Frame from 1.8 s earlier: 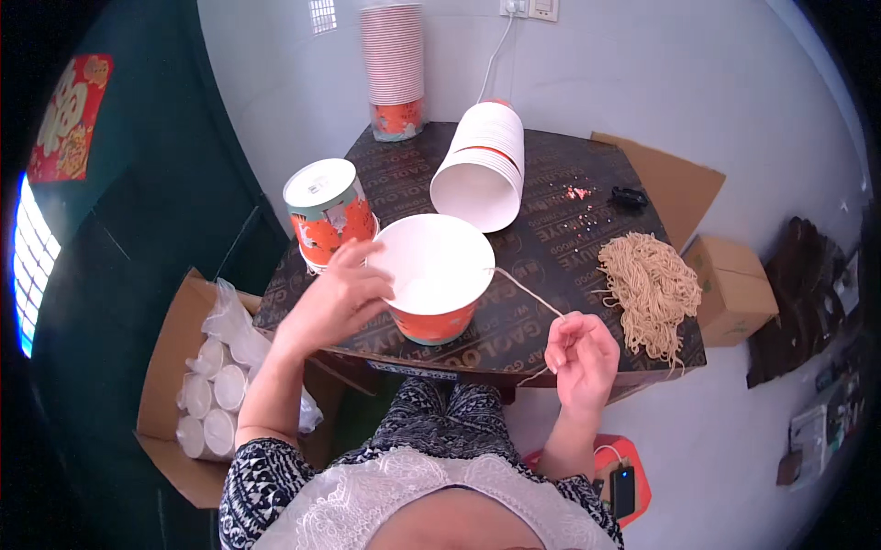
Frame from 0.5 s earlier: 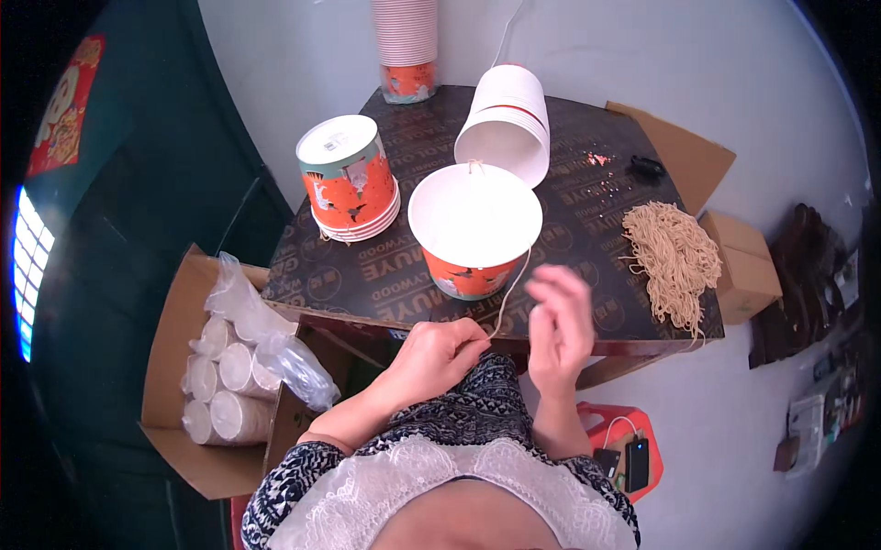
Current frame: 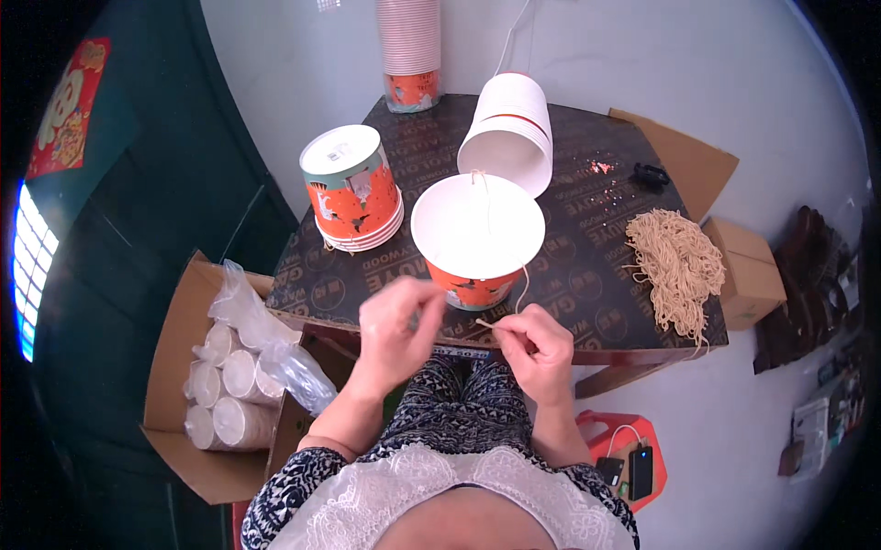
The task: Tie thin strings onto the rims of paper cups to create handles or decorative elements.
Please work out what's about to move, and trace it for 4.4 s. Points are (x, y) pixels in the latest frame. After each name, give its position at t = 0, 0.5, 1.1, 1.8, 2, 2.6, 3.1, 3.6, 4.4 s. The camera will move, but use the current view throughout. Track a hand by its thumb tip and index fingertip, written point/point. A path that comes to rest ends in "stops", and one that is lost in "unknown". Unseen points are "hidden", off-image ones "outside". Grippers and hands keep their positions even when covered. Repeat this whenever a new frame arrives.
thin beige string: (526, 278) (530, 250) (528, 248) (526, 247) (526, 247) (522, 254) (517, 256) (517, 257) (506, 248)
left hand: (436, 303)/(439, 295) (450, 292)/(448, 280) (437, 300)/(434, 286) (461, 263)/(465, 249) (464, 280)/(475, 261) (493, 314)/(491, 307) (475, 284)/(463, 281) (467, 277)/(458, 276) (485, 281)/(501, 275)
right hand: (497, 331)/(500, 327) (510, 311)/(517, 306) (514, 298)/(516, 297) (511, 306)/(516, 302) (512, 308)/(520, 304) (505, 317)/(511, 310) (506, 306)/(509, 303) (506, 304)/(509, 301) (504, 292)/(511, 289)

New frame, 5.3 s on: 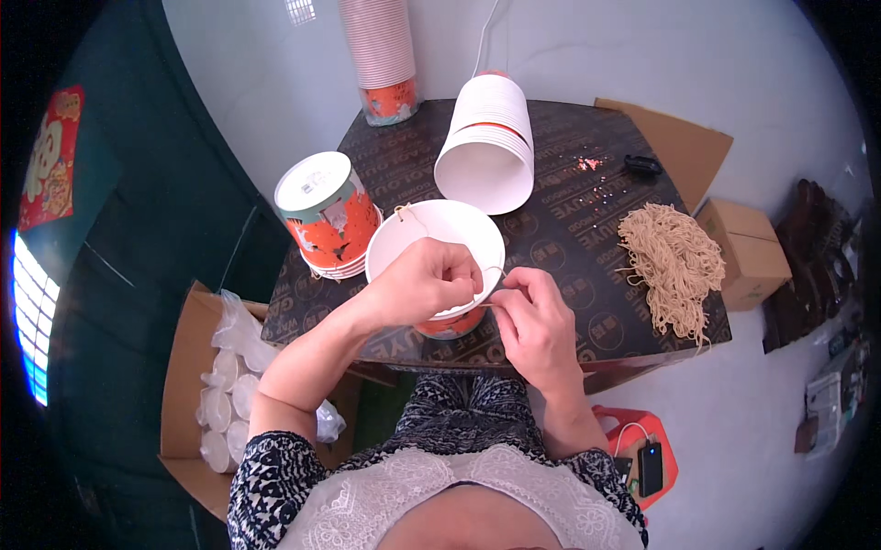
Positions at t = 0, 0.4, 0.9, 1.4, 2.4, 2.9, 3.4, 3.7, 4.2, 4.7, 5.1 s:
orange patterned paper cup: (436, 258) (442, 264) (445, 267) (449, 270) (459, 266) stops
thin beige string: (496, 269) (502, 278) (499, 268) (498, 293) (495, 289) (494, 295) (491, 299) (491, 296) (496, 297) (500, 294) (497, 306)
left hand: (465, 291)/(455, 300) (484, 292)/(483, 297) (489, 293)/(487, 296) (495, 299)/(485, 298) (488, 298)/(479, 295) (484, 297)/(479, 294) (481, 284)/(476, 283) (482, 284)/(474, 284) (486, 301)/(485, 295) (478, 314)/(480, 313) (485, 308)/(488, 304)
right hand: (498, 304)/(500, 295) (517, 291)/(518, 283) (518, 263)/(510, 250) (505, 290)/(512, 286) (501, 296)/(494, 283) (511, 309)/(514, 309) (517, 315)/(514, 307) (516, 311)/(517, 310) (502, 304)/(505, 298) (508, 305)/(515, 301) (501, 320)/(505, 314)

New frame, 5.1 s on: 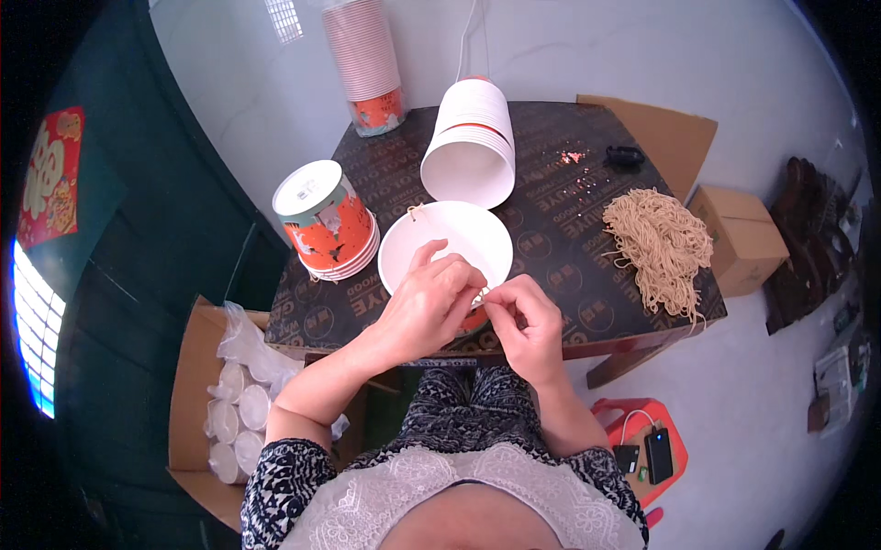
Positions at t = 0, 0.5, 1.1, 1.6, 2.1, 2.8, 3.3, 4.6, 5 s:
orange patterned paper cup: (446, 253) (446, 253) (456, 264) (399, 282) (193, 250) (303, 191) (297, 191) (323, 206) (323, 206)
orange patterned paper cup: (467, 173) (467, 173) (467, 173) (467, 173) (467, 173) (467, 173) (467, 173) (471, 189) (461, 224)
thin beige string: (483, 290) (489, 291) (482, 247) (421, 261) hidden hidden hidden hidden hidden
left hand: (472, 293)/(474, 288) (479, 309)/(477, 298) (412, 267)/(407, 262) (334, 293)/(329, 299) (226, 227)/(221, 207) (378, 216)/(363, 203) (335, 153)/(303, 127) (437, 165)/(455, 149) (402, 198)/(412, 184)
right hand: (489, 304)/(492, 298) (492, 299)/(492, 301) (511, 289)/(513, 291) (453, 366)/(441, 358) (509, 302)/(499, 309) (512, 297)/(503, 308) (501, 308)/(497, 314) (495, 311)/(492, 316) (499, 307)/(493, 309)

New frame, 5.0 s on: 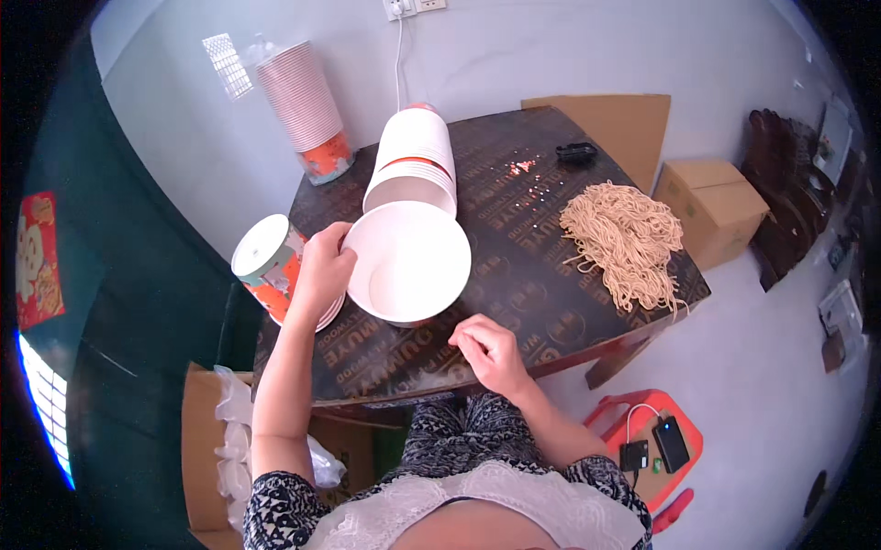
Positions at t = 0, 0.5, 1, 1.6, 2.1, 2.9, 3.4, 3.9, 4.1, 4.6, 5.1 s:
orange patterned paper cup: (407, 263) (397, 283) (397, 283) (384, 286) (373, 298) stops
thin beige string: hidden hidden (533, 264) (518, 310) (531, 311) (519, 310) (526, 311) (525, 310) (522, 308) (520, 303) (514, 299)
left hand: (346, 248)/(355, 231) (323, 275)/(328, 275) (321, 309)/(316, 300) (380, 327)/(377, 317) (358, 315)/(365, 304) (422, 343)/(416, 359) (385, 345)/(377, 348) (358, 333)/(352, 338) (355, 322)/(350, 321) (406, 312)/(413, 306) (402, 296)/(402, 307)
right hand: (461, 337)/(456, 340) (573, 257)/(567, 251) (545, 263)/(544, 263) (427, 342)/(424, 343) (440, 321)/(442, 325) (437, 350)/(442, 350) (438, 319)/(442, 319) (435, 314)/(442, 318) (432, 311)/(438, 315) (426, 310)/(430, 310) (431, 318)/(435, 318)

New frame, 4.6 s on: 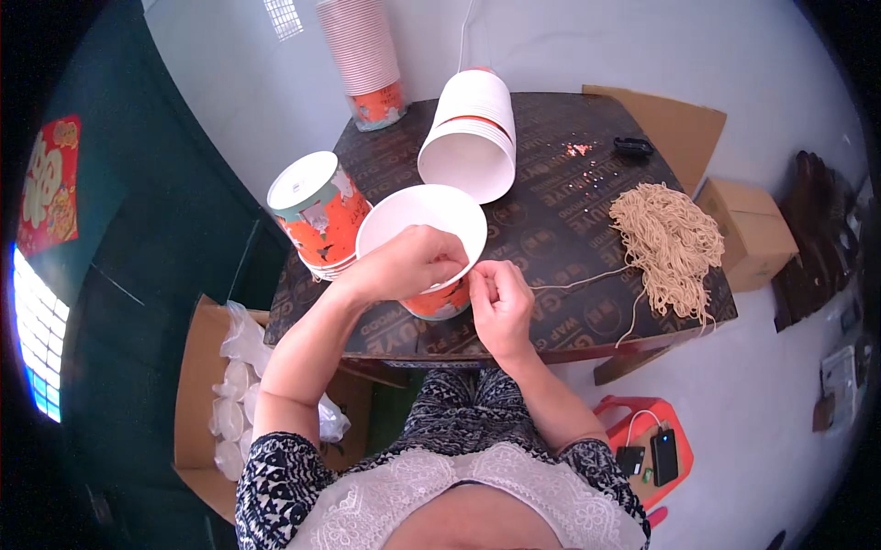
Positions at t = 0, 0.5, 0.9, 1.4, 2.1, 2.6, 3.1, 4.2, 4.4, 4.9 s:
thin beige string: (570, 285) (567, 279) (573, 268) (489, 274) (481, 253) (477, 261) (470, 255) (471, 275) (468, 281) (479, 275)
left hand: (454, 272)/(460, 267) (455, 254)/(453, 265) (474, 265)/(472, 267) (475, 261)/(472, 265) (471, 266)/(465, 265) (471, 272)/(464, 269) (458, 265)/(452, 260) (452, 255)/(447, 258) (455, 261)/(451, 256) (466, 273)/(461, 267)
right hand: (473, 273)/(478, 273) (477, 282)/(482, 283) (507, 266)/(507, 254) (506, 250)/(499, 242) (488, 272)/(492, 268) (486, 260)/(476, 247) (486, 257)/(473, 235) (485, 297)/(487, 289) (482, 292)/(484, 289) (484, 267)/(477, 273)

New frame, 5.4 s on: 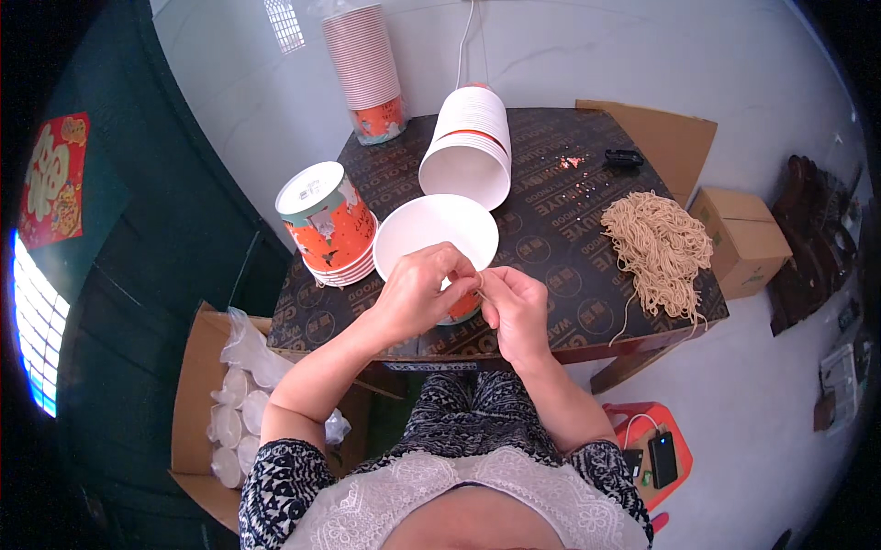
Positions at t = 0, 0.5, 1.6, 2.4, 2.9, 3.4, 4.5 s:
orange patterned paper cup: (438, 249) (438, 249) (437, 245) (446, 252) (452, 258) (457, 253) (466, 252)
thin beige string: (479, 286) (492, 288) (524, 269) (471, 229) (459, 218) (463, 218) (495, 252)
left hand: (469, 285)/(463, 277) (458, 274)/(455, 273) (482, 287)/(495, 246) (428, 282)/(433, 271) (447, 270)/(453, 256) (453, 280)/(465, 261) (473, 287)/(478, 287)
right hand: (484, 272)/(472, 279) (502, 297)/(502, 284) (547, 309)/(527, 320) (494, 273)/(482, 250) (483, 276)/(485, 240) (485, 279)/(497, 242) (487, 292)/(503, 271)

